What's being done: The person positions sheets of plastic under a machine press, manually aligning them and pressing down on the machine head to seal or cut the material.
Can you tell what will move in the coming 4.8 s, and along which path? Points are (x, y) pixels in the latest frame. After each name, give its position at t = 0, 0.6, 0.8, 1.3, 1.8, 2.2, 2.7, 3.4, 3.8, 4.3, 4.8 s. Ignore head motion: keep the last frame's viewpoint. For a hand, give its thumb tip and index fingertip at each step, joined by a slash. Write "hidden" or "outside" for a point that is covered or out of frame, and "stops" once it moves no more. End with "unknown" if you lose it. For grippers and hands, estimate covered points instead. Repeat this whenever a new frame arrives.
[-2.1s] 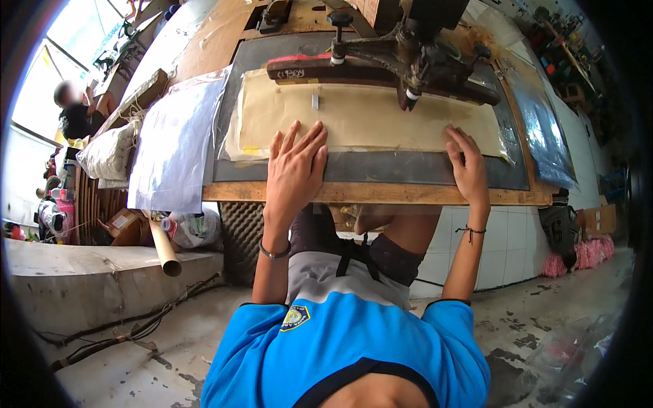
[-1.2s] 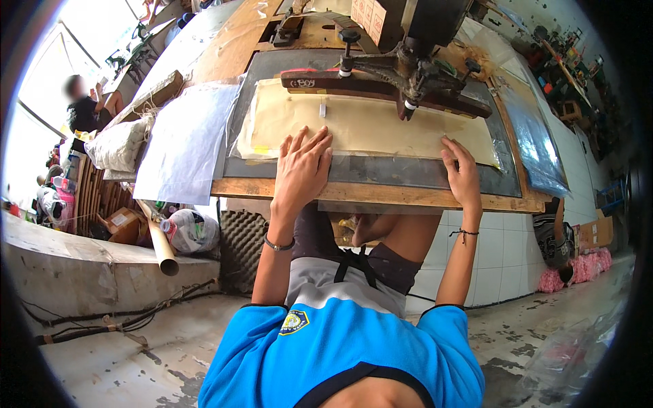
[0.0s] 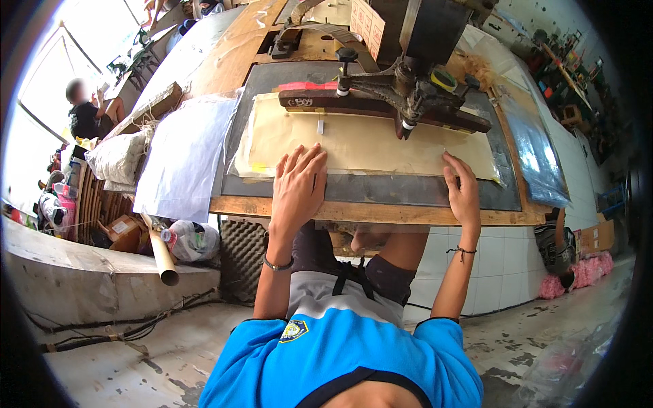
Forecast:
left hand: (322, 169)/(322, 154) (315, 175)/(321, 160) (307, 181)/(315, 161) (311, 174)/(319, 160) (318, 173)/(318, 160) (314, 181)/(315, 168) stops
right hand: (444, 168)/(445, 155) (448, 172)/(448, 161) (447, 171)/(447, 162) (447, 170)/(447, 162) (444, 173)/(445, 163) (444, 178)/(446, 169) stops

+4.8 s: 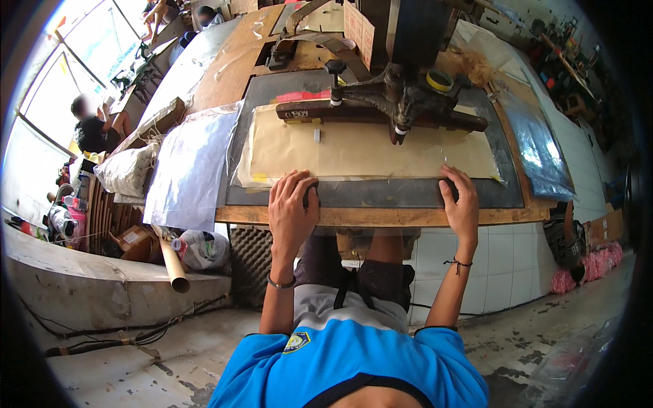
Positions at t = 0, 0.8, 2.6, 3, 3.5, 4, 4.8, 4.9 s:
clear plastic sheet: (380, 181) (380, 180) (384, 181) (383, 183) (373, 177) (372, 185) (418, 188) (420, 187)
right hand: (442, 181)/(443, 172) (442, 181)/(443, 172) (454, 180)/(453, 175) (454, 180)/(454, 174) (385, 182)/(397, 157) (409, 232)/(408, 215) (402, 224)/(403, 181) (408, 211)/(410, 173)

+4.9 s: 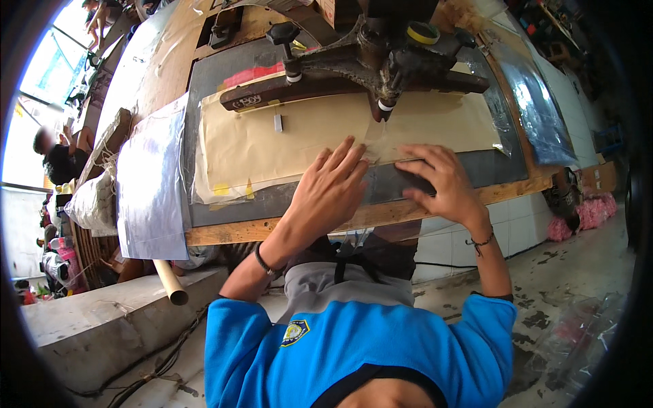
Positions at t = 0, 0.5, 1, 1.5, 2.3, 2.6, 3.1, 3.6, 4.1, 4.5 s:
clear plastic sheet: (413, 166) (411, 170) (411, 175) (412, 174) (428, 187) (449, 187) (487, 222) (550, 125) (534, 114) (542, 114)
left hand: (353, 185)/(365, 158) (361, 185)/(371, 142) (363, 179)/(366, 143) (375, 204)/(371, 156) (394, 200)/(386, 163) (388, 216)/(408, 186) (385, 228)/(406, 201) (199, 175)/(181, 154) (180, 160)/(172, 152) (165, 177)/(167, 175)
right hand: (401, 196)/(400, 149) (401, 180)/(399, 138) (394, 172)/(395, 132) (393, 198)/(393, 158) (414, 196)/(423, 154) (416, 202)/(411, 152) (477, 230)/(489, 209) (577, 121)/(575, 120) (549, 119)/(548, 124) (543, 130)/(548, 123)

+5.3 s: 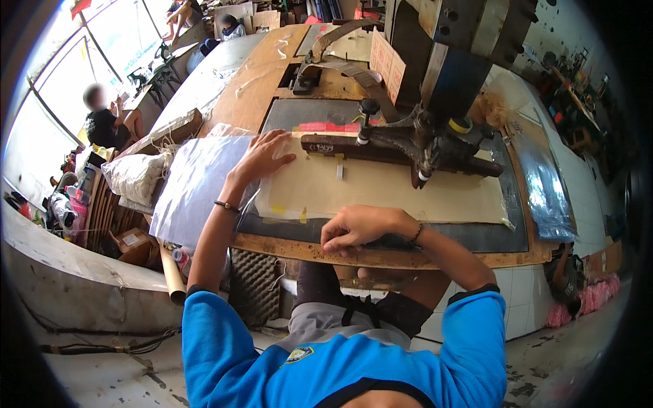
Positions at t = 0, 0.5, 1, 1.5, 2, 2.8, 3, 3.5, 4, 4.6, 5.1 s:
clear plastic sheet: (291, 192) (295, 192) (297, 194) (294, 196) (270, 201) (69, 246) (111, 228) (372, 229) (420, 261) (409, 240) (403, 241)
left hand: (291, 156)/(288, 134) (289, 154)/(287, 146) (284, 145)/(282, 145) (271, 146)/(276, 134) (231, 147)/(236, 127) (17, 202)/(15, 204) (41, 164)/(37, 171) (432, 215)/(429, 214) (382, 276)/(379, 233) (384, 249)/(378, 206) (378, 239)/(367, 200)
right hand: (333, 252)/(330, 248) (334, 246)/(330, 244) (335, 239)/(329, 238) (334, 237)/(328, 236) (334, 232)/(329, 231) (262, 197)/(265, 170) (246, 186)/(248, 159) (408, 277)/(420, 229) (472, 246)/(482, 226) (425, 237)/(434, 210) (438, 228)/(448, 198)

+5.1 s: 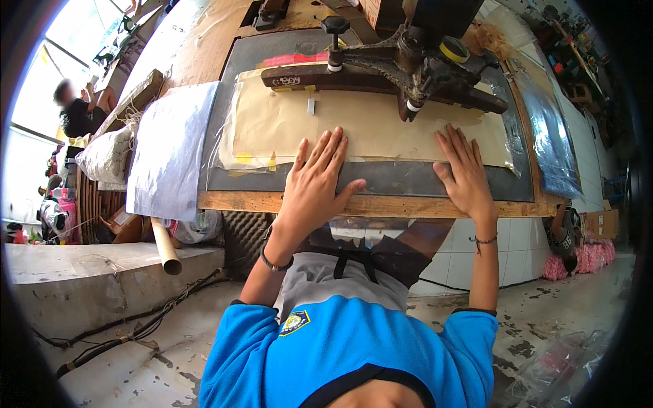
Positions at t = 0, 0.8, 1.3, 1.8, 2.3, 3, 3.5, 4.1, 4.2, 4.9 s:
clear plastic sheet: (388, 184) (384, 171) stops
left hand: (360, 181)/(342, 136) (357, 161)/(333, 120) (359, 164)/(334, 123) (357, 152)/(333, 112) (356, 161)/(336, 121) (330, 175)/(319, 145) (320, 172)/(317, 148) stops
right hand: (430, 165)/(439, 132) (425, 145)/(433, 115) (431, 142)/(438, 116) (431, 140)/(438, 113) (436, 138)/(443, 112) (451, 170)/(455, 145) (454, 168)/(454, 149) stops

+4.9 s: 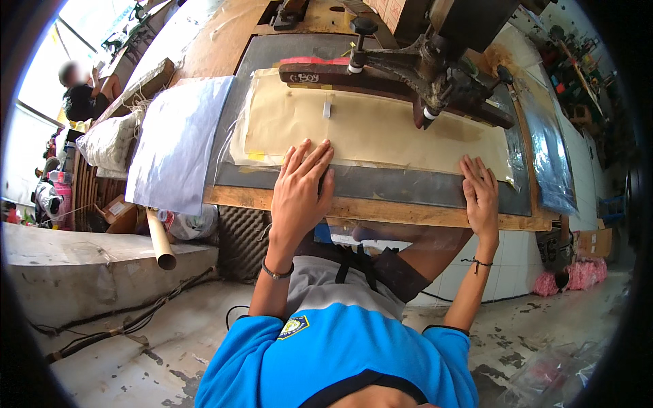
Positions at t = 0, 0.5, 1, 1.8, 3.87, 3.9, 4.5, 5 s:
left hand: (327, 172)/(330, 148) (328, 174)/(330, 150) (331, 175)/(331, 149) (329, 174)/(331, 149) (337, 228)/(344, 203) (333, 211)/(335, 184) (326, 191)/(327, 163) (326, 189)/(326, 163)

